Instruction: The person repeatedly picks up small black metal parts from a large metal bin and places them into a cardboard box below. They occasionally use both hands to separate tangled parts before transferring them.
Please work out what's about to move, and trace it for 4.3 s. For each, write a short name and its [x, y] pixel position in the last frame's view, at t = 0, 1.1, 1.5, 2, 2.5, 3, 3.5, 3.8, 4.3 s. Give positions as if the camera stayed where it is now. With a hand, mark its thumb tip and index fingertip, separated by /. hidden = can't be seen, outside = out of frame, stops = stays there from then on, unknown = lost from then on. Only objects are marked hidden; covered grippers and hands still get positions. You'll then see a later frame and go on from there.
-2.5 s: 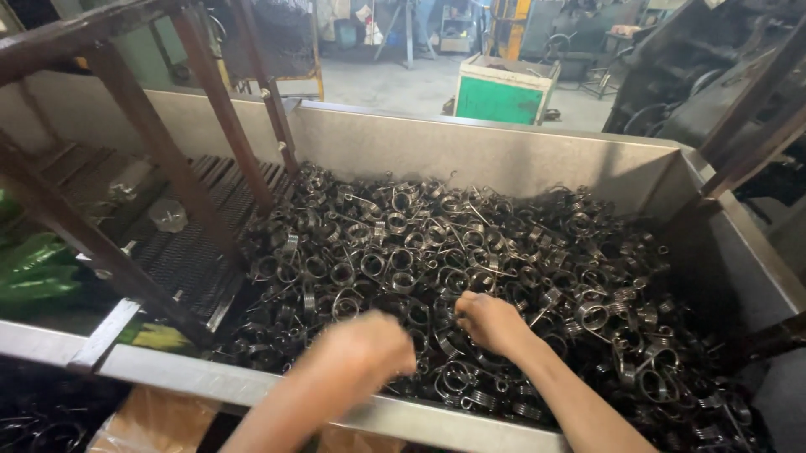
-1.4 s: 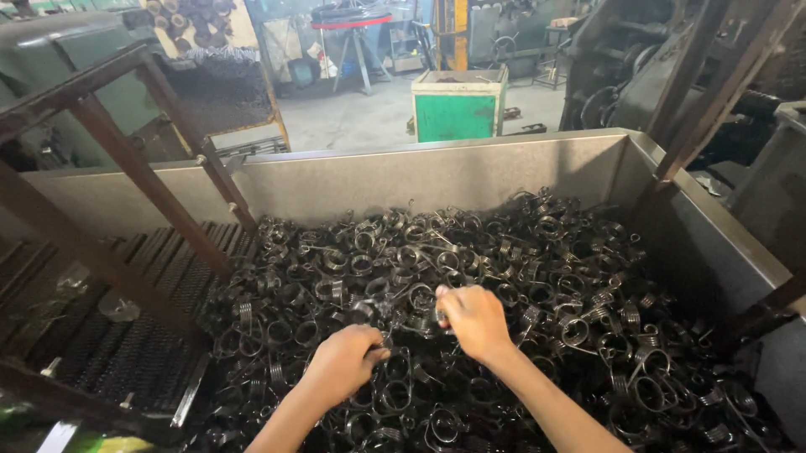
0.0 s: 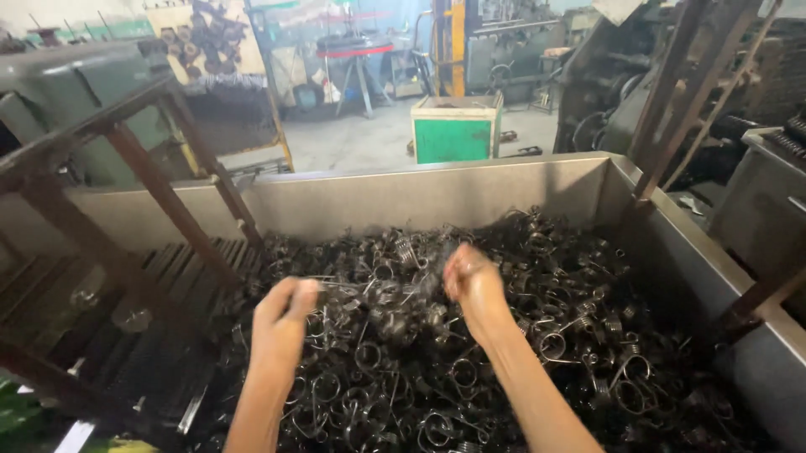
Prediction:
black metal torsion spring: [441, 271] [480, 327] [488, 394] [499, 422] [512, 439] outside outside outside outside
black metal torsion spring: hidden [453, 361] [449, 392] [464, 430] [481, 447] outside outside outside outside
left hand: [312, 285]/[321, 294] [478, 374]/[468, 346] [467, 427]/[452, 367] [493, 448]/[463, 400] [475, 444]/[486, 417] outside outside outside [321, 451]/outside
right hand: [460, 273]/[463, 276] [497, 321]/[504, 343] [490, 395]/[502, 416] [501, 421]/[523, 450] [511, 436]/outside outside outside outside outside

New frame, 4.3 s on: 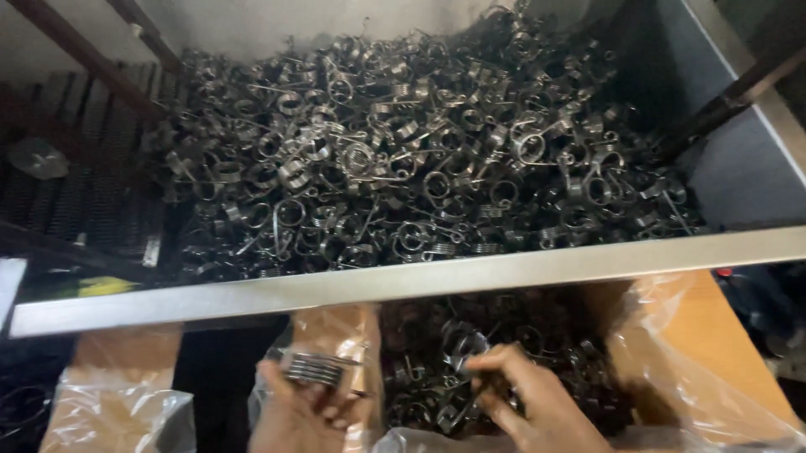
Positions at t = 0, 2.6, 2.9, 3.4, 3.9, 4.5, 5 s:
black metal torsion spring: hidden hidden [361, 190] [505, 22] [496, 178] [485, 141] outside
black metal torsion spring: hidden hidden hidden hidden hidden [448, 170] outside
left hand: [287, 366]/[333, 393] [317, 238]/[319, 224] [312, 206]/[298, 201] [311, 103]/[310, 115] [293, 164]/[288, 173] [450, 189]/[440, 160] [450, 46]/[419, 21]
right hand: [482, 392]/[470, 363] [346, 183]/[361, 173] [365, 201]/[376, 207] [530, 20]/[535, 36] [482, 188]/[496, 197] [494, 134]/[491, 170] outside

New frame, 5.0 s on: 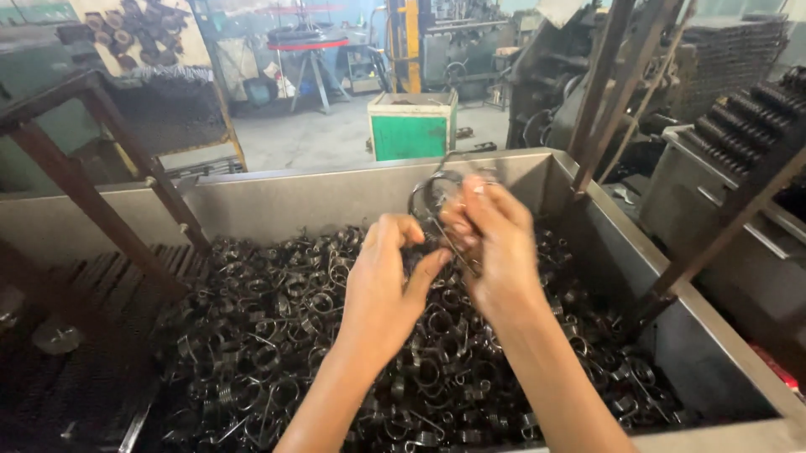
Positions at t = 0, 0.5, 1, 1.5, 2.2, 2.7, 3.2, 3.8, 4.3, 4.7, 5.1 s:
black metal torsion spring: [453, 208] [469, 328] outside hidden hidden hidden hidden hidden hidden hidden hidden
black metal torsion spring: [424, 239] [427, 319] outside hidden hidden hidden hidden hidden hidden hidden hidden
tangled bunch of black springs: hidden hidden hidden hidden hidden [421, 361] [396, 313] [385, 383] [379, 317] [312, 318] [349, 345]
black metal torsion spring: hidden hidden hidden hidden hidden [499, 345] [576, 194] [489, 369] [476, 327] [508, 319] [477, 357]
left hand: [441, 265]/[421, 251] [422, 322]/[422, 307] outside outside [446, 381]/[437, 380] [429, 384]/[427, 377] [390, 308]/[391, 306] [370, 398]/[382, 391] [364, 301]/[376, 316] [299, 313]/[306, 320] [342, 338]/[343, 357]
right hand: [474, 191]/[469, 224] [467, 310]/[459, 320] outside outside [503, 349]/[484, 338] [510, 347]/[504, 335] [579, 204]/[589, 199] [499, 393]/[507, 389] [481, 338]/[480, 338] [508, 334]/[504, 346] [486, 363]/[495, 384]

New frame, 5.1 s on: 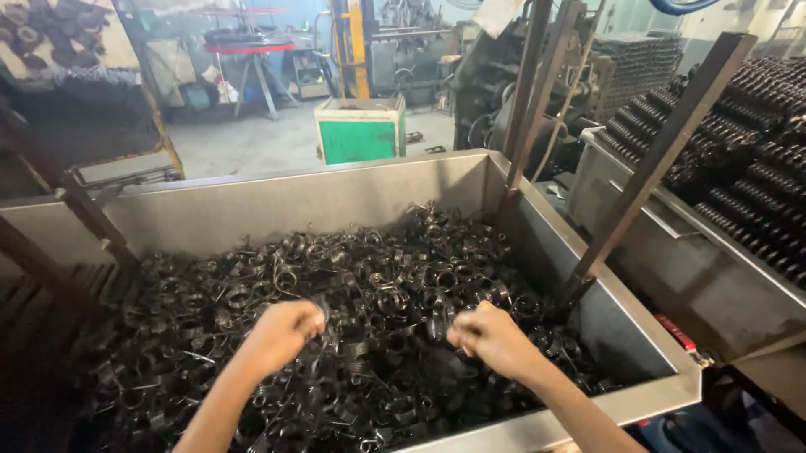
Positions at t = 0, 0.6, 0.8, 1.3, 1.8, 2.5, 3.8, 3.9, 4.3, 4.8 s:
black metal torsion spring: hidden [421, 325] [412, 283] [407, 292] [410, 300] [416, 295] [390, 330] [393, 331] [379, 325] [403, 327]
black metal torsion spring: [443, 327] [437, 297] [447, 281] [439, 307] [448, 312] [450, 308] [407, 359] [413, 352] [404, 345] [417, 344]
left hand: [312, 321]/[314, 339] [352, 296]/[352, 275] [405, 297]/[404, 269] [400, 275]/[409, 293] [409, 281]/[415, 297] [413, 275]/[414, 298] [388, 298]/[386, 338] [397, 298]/[391, 337] [359, 282]/[363, 328] [405, 304]/[394, 330]
right hand: [452, 332]/[461, 350] [443, 303]/[452, 326] [457, 281]/[464, 301] [458, 294]/[456, 315] [465, 295]/[466, 320] [465, 299]/[465, 335] [420, 339]/[418, 374] [420, 339]/[417, 368] [425, 337]/[405, 337] [405, 342]/[413, 370]

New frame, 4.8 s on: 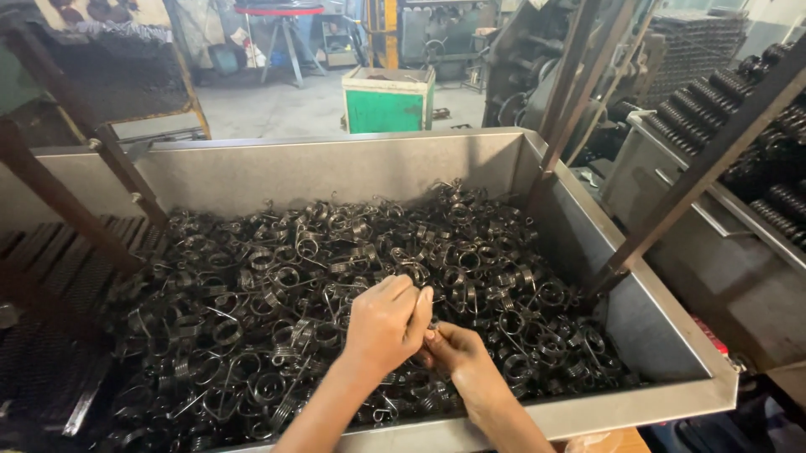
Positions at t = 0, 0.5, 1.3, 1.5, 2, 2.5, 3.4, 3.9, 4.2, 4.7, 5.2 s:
black metal torsion spring: [422, 315] [380, 270] outside outside hidden hidden hidden hidden hidden hidden hidden
black metal torsion spring: [435, 332] [451, 303] [464, 317] [463, 312] [481, 261] [494, 266] [492, 278] [506, 289] [507, 287] [495, 306] [520, 291]
black metal torsion spring: hidden hidden hidden hidden [467, 335] [438, 325] [426, 304] [438, 314] [432, 297] [433, 301] [408, 293]
left hand: [426, 291]/[412, 316] [364, 242]/[368, 281] outside outside [449, 335]/[438, 288] [447, 317]/[439, 310] [447, 330]/[411, 299] [409, 299]/[408, 283] [409, 281]/[413, 274] [414, 277]/[423, 275] [404, 271]/[414, 273]
right hand: [422, 329]/[428, 358] [462, 294]/[454, 293] [461, 321]/[464, 325] [461, 316]/[460, 323] [487, 270]/[485, 276] [515, 273]/[504, 278] [511, 268]/[498, 282] [511, 282]/[510, 288] [495, 295]/[496, 290] [466, 312]/[480, 303] [492, 304]/[508, 290]

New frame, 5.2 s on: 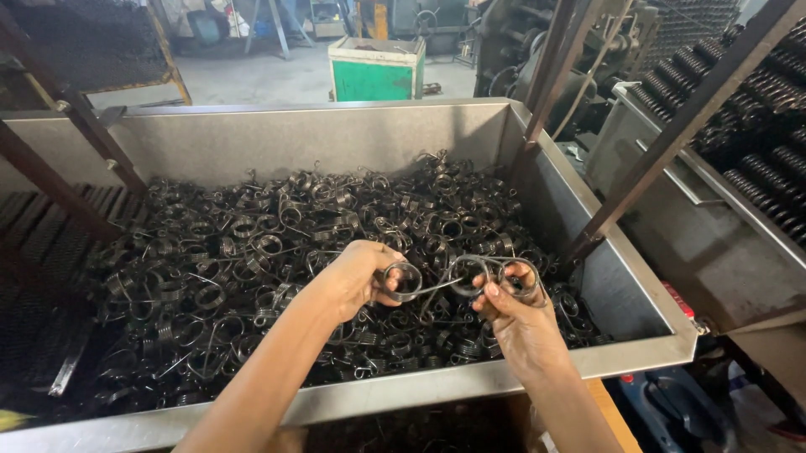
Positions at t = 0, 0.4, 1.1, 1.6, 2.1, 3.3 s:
black metal torsion spring: [518, 279] [495, 278] [450, 271] [450, 291] [522, 309] outside
black metal torsion spring: [401, 281] [398, 306] [377, 279] [372, 282] [418, 303] outside
left hand: [396, 258]/[407, 260] [405, 285]/[419, 289] [364, 240]/[366, 258] [362, 239]/[372, 255] [412, 257]/[413, 254] outside/[383, 438]
right hand: [487, 292]/[504, 278] [468, 292]/[484, 270] [465, 270]/[462, 257] [456, 279]/[454, 271] [550, 296]/[544, 286] outside/[500, 446]

